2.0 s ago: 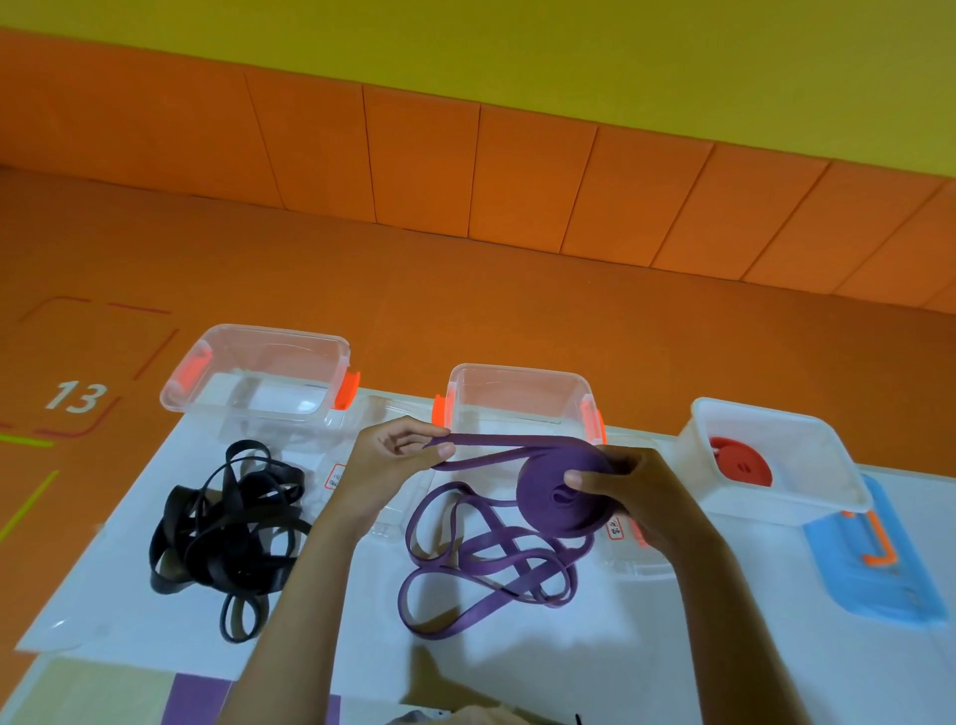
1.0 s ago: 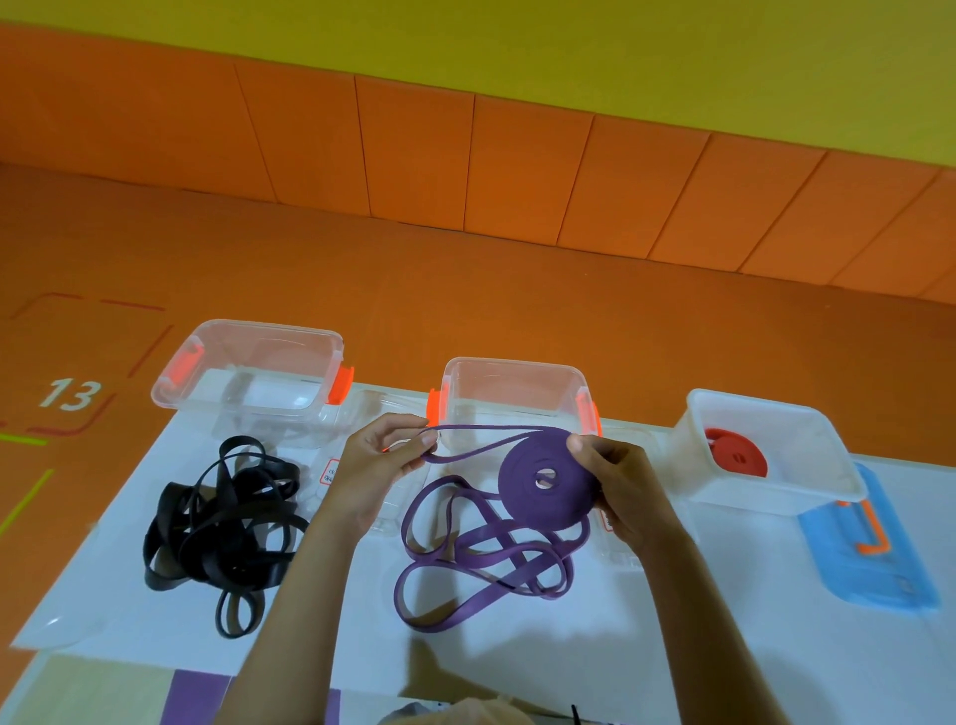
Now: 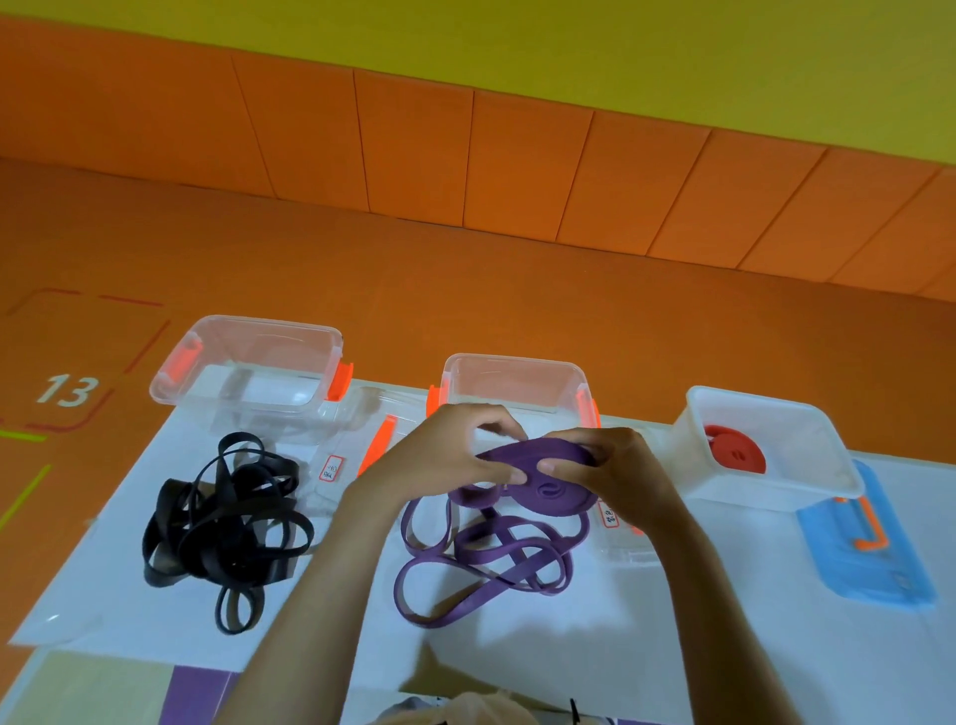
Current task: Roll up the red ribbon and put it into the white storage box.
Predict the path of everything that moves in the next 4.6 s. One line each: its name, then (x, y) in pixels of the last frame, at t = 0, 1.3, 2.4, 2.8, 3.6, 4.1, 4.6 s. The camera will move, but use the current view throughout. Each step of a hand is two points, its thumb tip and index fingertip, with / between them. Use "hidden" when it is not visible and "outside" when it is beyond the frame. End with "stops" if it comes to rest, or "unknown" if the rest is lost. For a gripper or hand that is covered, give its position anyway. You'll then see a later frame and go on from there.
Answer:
purple ribbon: (547, 477) (525, 472) (531, 437) (532, 404) (508, 436) stops
left hand: (524, 473)/(525, 437) (510, 480)/(505, 442) (493, 411)/(480, 408) (504, 389)/(492, 377) (489, 419)/(482, 411) (494, 418)/(486, 412) (501, 415)/(492, 408)
right hand: (545, 464)/(542, 440) (534, 478)/(529, 446) (549, 429)/(547, 418) (548, 396)/(557, 381) (525, 433)/(535, 424) (526, 436)/(535, 431) (529, 432)/(539, 433)

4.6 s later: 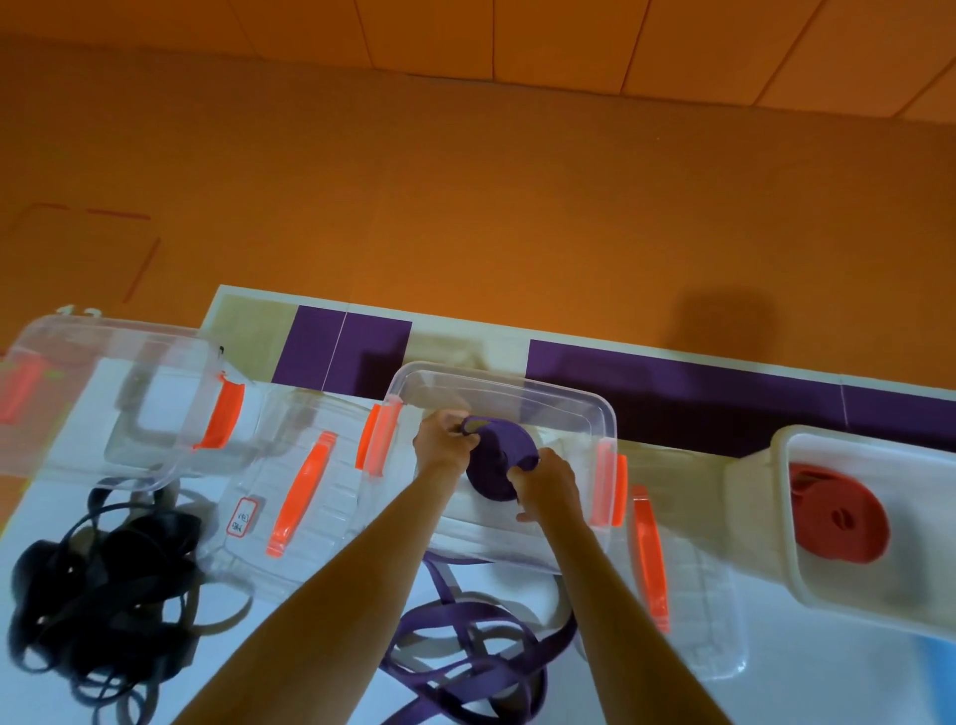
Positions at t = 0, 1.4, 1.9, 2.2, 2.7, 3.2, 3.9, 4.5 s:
purple ribbon: (500, 457) (485, 530) stops
purple ribbon: (471, 653) (454, 625) (470, 675) (479, 650) (485, 627) (486, 625) (497, 651) (500, 652)
left hand: (477, 436)/(467, 421) outside/(377, 718) outside/(468, 688) outside/(485, 682) (481, 703)/(482, 640) outside/(473, 705) outside outside
right hand: (513, 469)/(532, 464) (529, 709)/(528, 691) outside outside (490, 723)/(506, 711) outside outside outside

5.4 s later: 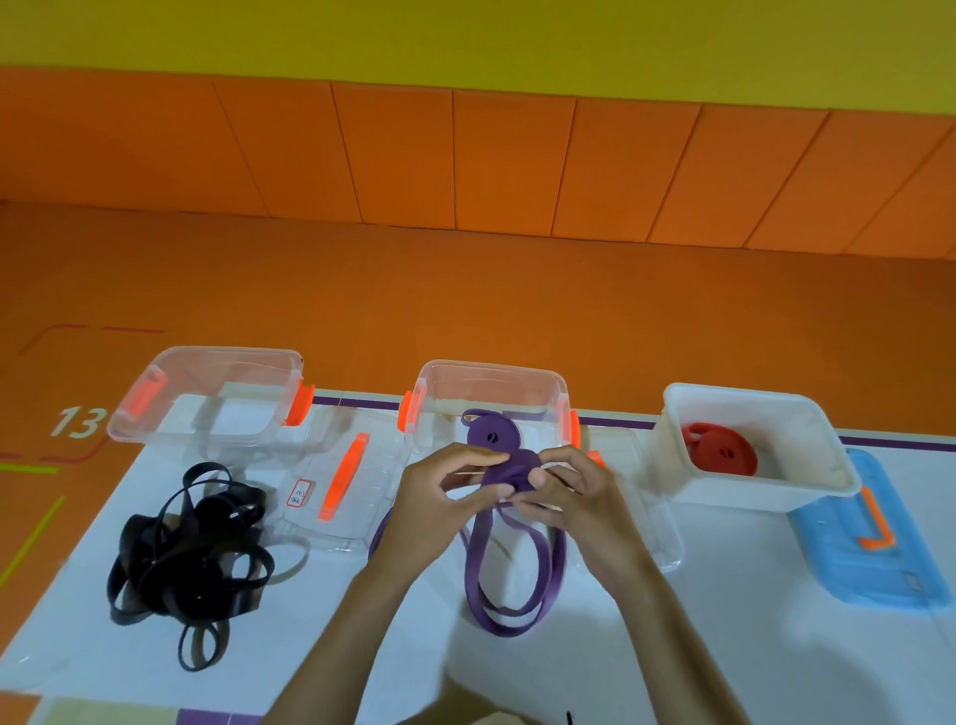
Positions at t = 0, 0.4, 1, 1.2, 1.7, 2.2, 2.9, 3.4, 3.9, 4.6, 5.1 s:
purple ribbon: (511, 475) (495, 480) (493, 479) (503, 455) (495, 472) (498, 487) (507, 490) (513, 470) (516, 460) (499, 441) (498, 432)
left hand: (506, 483)/(504, 451) (494, 477)/(499, 451) (494, 485)/(505, 450) (499, 463)/(490, 422) (500, 473)/(494, 443) (497, 493)/(508, 453) (508, 499)/(512, 462) (508, 478)/(504, 436) (515, 473)/(507, 426) (499, 442)/(501, 413) (504, 438)/(497, 395)
right hand: (528, 469)/(532, 466) (514, 477)/(512, 451) (507, 482)/(509, 454) (521, 467)/(526, 445) (506, 489)/(508, 462) (507, 501)/(513, 472) (515, 501)/(522, 470) (519, 487)/(524, 454) (535, 464)/(534, 440) (527, 444)/(525, 421) (524, 430)/(525, 393)

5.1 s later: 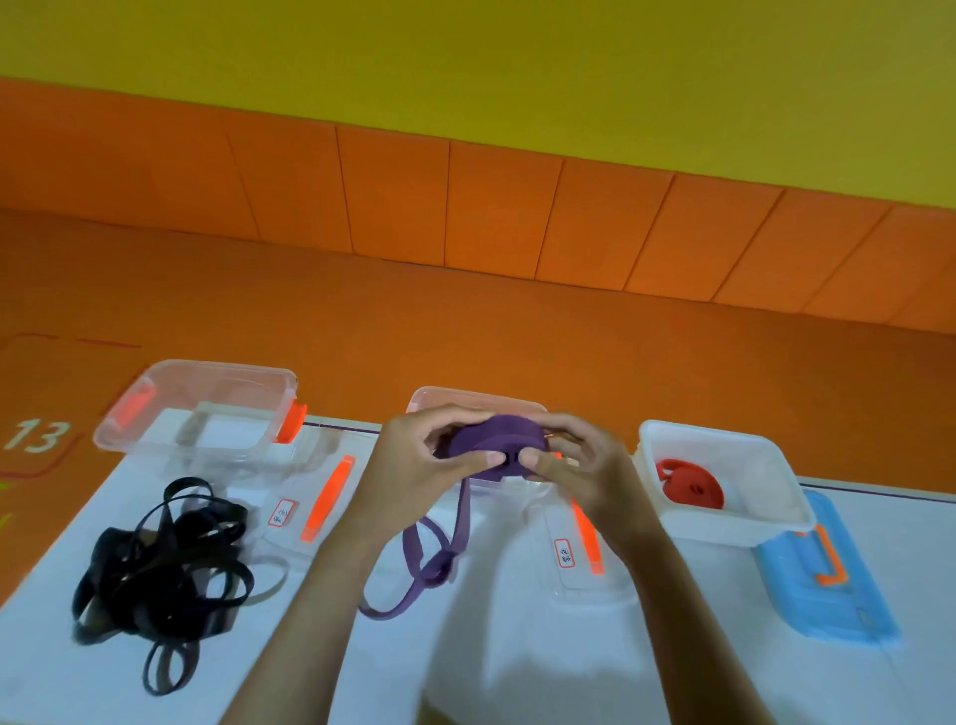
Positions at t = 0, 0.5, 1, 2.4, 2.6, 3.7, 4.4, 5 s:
purple ribbon: (497, 447) (491, 458) (483, 461) (485, 477) (483, 483) (479, 470) (487, 463) (509, 467)
left hand: (502, 453)/(498, 414) (489, 458)/(485, 425) (477, 463)/(478, 422) (477, 488)/(478, 452) (467, 505)/(468, 478) (461, 482)/(470, 453) (481, 463)/(485, 432) (507, 466)/(502, 425)
right hand: (522, 445)/(522, 413) (518, 454)/(520, 428) (508, 462)/(507, 442) (501, 487)/(506, 460) (493, 501)/(496, 465) (497, 476)/(497, 447) (507, 472)/(509, 431) (521, 462)/(522, 438)

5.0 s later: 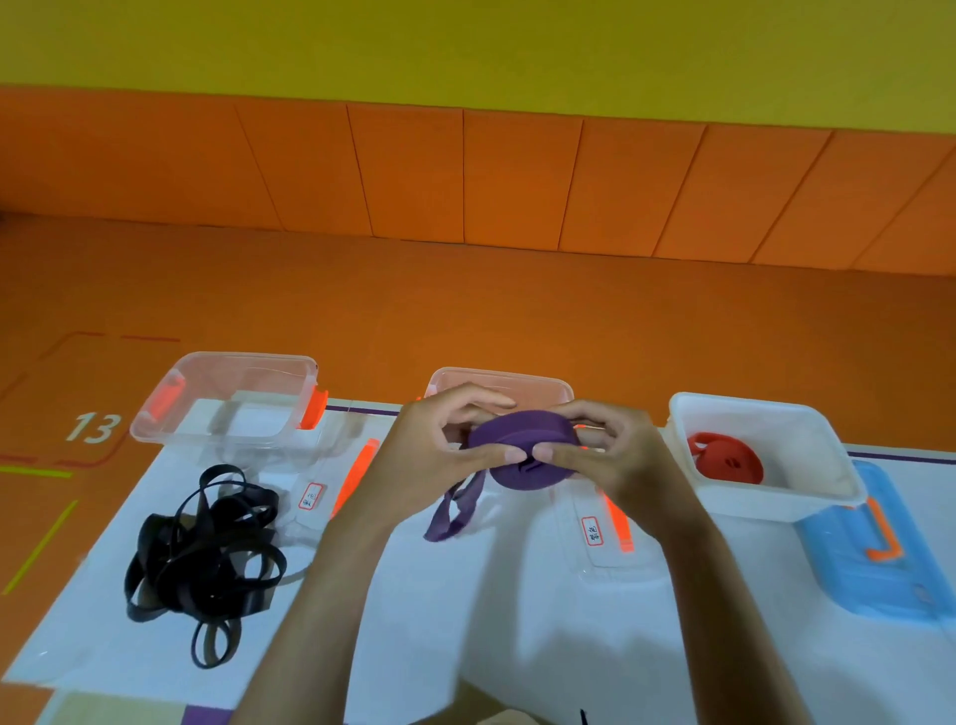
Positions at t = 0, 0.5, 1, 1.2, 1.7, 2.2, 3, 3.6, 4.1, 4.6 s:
purple ribbon: (523, 450) (518, 463) (502, 462) (494, 466) (461, 478) (420, 496) (474, 527) (631, 521) (687, 484) (655, 462)
left hand: (521, 449)/(515, 407) (518, 464)/(517, 417) (500, 459)/(487, 429) (499, 465)/(485, 436) (455, 477)/(459, 445) (412, 487)/(391, 417) (401, 543)/(388, 544) (518, 584)/(520, 595) (518, 579)/(527, 567) (443, 597)/(447, 603)
right hand: (534, 446)/(536, 419) (529, 460)/(530, 425) (513, 446)/(521, 430) (509, 453)/(497, 437) (482, 471)/(485, 447) (435, 486)/(438, 448) (496, 517)/(483, 486) (658, 508)/(652, 474) (729, 476)/(735, 453) (676, 443)/(670, 420)

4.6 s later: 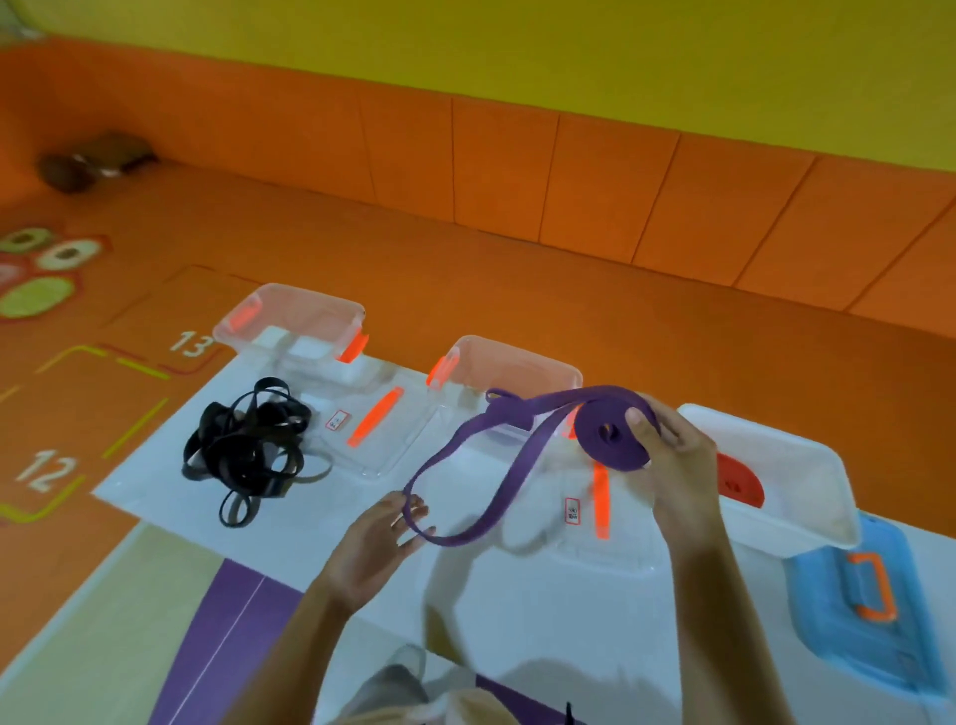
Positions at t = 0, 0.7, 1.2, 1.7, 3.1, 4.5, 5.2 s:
purple ribbon: (609, 428) (529, 391) (532, 408) (482, 421) (436, 397) (430, 408) (446, 409)
left hand: (407, 501)/(410, 507) (359, 432)/(370, 437) (383, 469)/(381, 461) (432, 437)/(443, 373) (412, 404)/(416, 372) (398, 400)/(396, 384) (422, 403)/(427, 375)
right hand: (627, 411)/(629, 392) (542, 374)/(540, 360) (540, 400)/(531, 376) (491, 422)/(490, 402) (459, 406)/(477, 390) (441, 400)/(456, 394) (462, 398)/(472, 391)

